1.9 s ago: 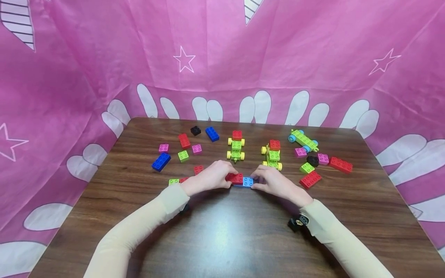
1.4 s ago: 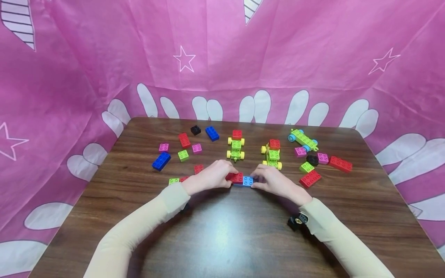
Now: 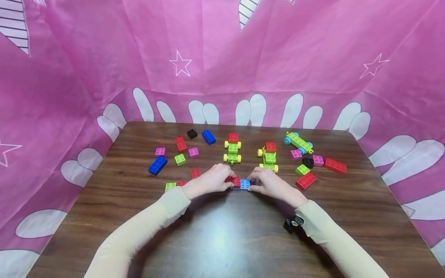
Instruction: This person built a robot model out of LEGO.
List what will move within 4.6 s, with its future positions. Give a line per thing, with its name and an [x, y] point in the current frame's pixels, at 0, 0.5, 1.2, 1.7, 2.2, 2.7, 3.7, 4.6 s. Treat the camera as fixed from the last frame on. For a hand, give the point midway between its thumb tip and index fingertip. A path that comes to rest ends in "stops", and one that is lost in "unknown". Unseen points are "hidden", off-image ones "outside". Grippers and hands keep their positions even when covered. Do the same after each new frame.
red 2x4 brick: [307, 181] [307, 181] [307, 181] [307, 181] [307, 181] [307, 181] [299, 185] [287, 186]
left hand: [240, 184] [241, 183] [230, 184] stops
right hand: [252, 188] [252, 188] [253, 188] [252, 188] [257, 186] [289, 174] [301, 189] [289, 191]

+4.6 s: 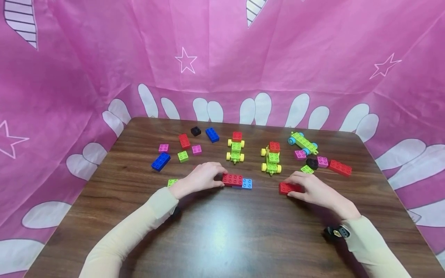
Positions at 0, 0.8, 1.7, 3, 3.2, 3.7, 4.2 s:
red 2x4 brick: [291, 188] [264, 183] [252, 182] stops
right hand: [291, 192] [265, 186] [254, 185] [251, 185] stops

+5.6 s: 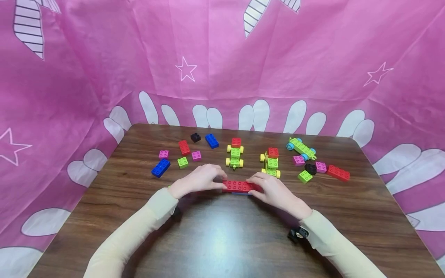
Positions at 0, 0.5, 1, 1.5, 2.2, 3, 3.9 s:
red 2x4 brick: [233, 186] [233, 185] [233, 186] [233, 186] [239, 188] [253, 165] [243, 153]
light blue brick: [241, 193] [241, 193] [242, 193] [242, 194] [248, 196] [262, 173] [253, 160]
red 2x4 brick: [252, 187] [252, 187] [253, 187] [253, 188] [259, 190] [273, 168] [264, 155]
green brick car with yellow wheels and red top: [235, 154] [235, 154] [236, 154] [235, 157] [235, 164] [234, 169] [234, 169]
left hand: [231, 184] [237, 149] [239, 141] [240, 145] [238, 152] stops
right hand: [251, 189] [252, 190] [254, 191] [254, 190] [261, 192] [276, 170] [266, 155]

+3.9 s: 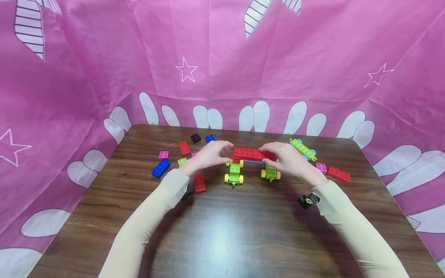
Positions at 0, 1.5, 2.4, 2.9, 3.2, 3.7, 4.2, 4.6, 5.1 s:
right hand: [266, 156] [262, 156] [269, 154] [283, 152] [284, 154] [283, 157] [282, 161] [279, 163] [276, 160]

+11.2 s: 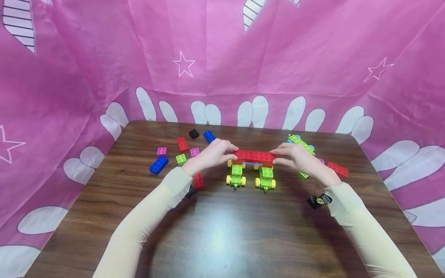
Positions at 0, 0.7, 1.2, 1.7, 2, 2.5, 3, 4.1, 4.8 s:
small black brick: [194, 134] [194, 134] [194, 134] [194, 134] [194, 134] [196, 133] [195, 134] [209, 134] [215, 143]
left hand: [243, 155] [242, 155] [238, 155] [207, 132] [198, 135] [197, 136] [196, 134] [211, 135] [217, 144]

